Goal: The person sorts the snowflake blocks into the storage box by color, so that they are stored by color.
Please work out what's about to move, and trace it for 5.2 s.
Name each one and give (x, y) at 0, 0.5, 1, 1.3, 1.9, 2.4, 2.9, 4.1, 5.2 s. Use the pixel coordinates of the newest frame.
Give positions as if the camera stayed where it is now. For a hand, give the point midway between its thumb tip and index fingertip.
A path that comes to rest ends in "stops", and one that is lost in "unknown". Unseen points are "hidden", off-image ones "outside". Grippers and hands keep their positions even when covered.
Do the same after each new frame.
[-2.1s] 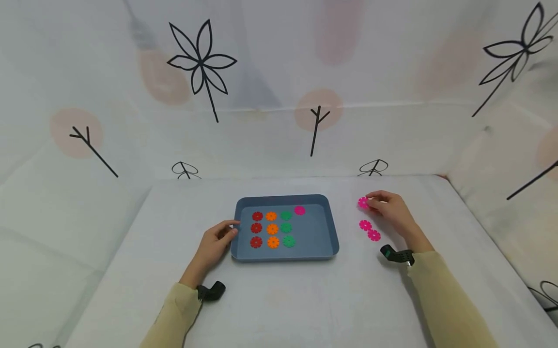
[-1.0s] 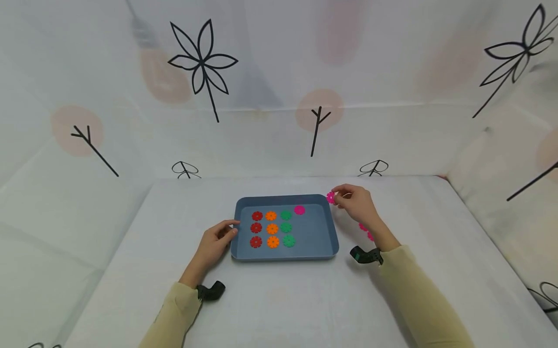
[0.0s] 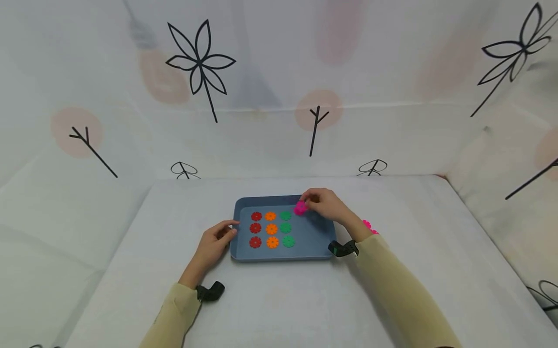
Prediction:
pink snowflake block: (302, 207) (300, 217) stops
right hand: (312, 204) (310, 213) (309, 214) (308, 212) (326, 199) (360, 205) (376, 220) (374, 224) (378, 218)

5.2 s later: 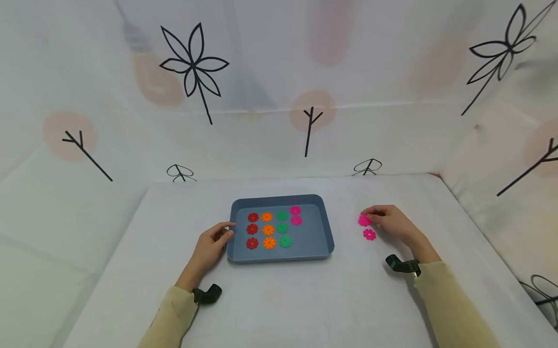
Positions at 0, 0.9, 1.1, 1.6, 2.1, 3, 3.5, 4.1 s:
pink snowflake block: (364, 220) (352, 210) (347, 207) (333, 205) (315, 207) (295, 218) (297, 228) (298, 230)
right hand: (374, 216) (365, 206) (360, 205) (345, 202) (325, 205) (304, 217) (305, 224) (305, 225)

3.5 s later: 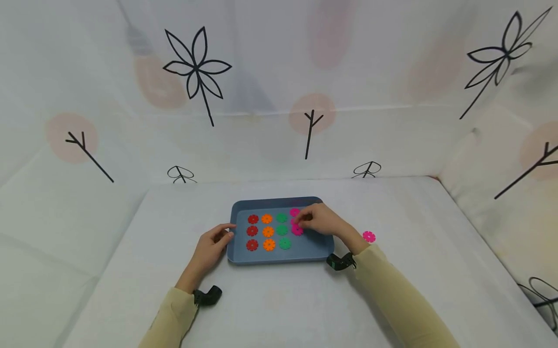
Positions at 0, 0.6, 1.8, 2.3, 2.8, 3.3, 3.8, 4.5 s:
pink snowflake block: (369, 237) (369, 237) (369, 237) (369, 237) (369, 235) (370, 236) (369, 234) (370, 220)
right hand: (305, 225) (305, 226) (340, 210) (372, 229) (378, 237) (380, 237) (380, 233) (382, 217)

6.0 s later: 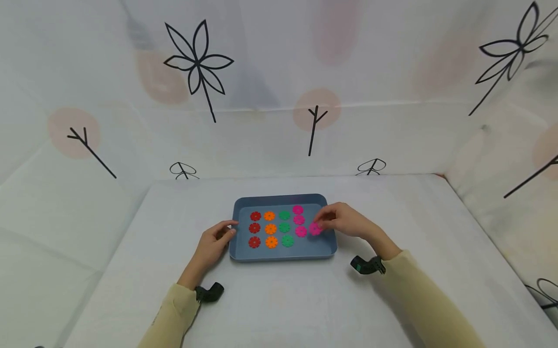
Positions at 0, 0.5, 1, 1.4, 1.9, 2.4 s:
pink snowflake block: (316, 228) (302, 231) (303, 237) (303, 240) stops
right hand: (325, 226) (311, 227) (311, 232) stops

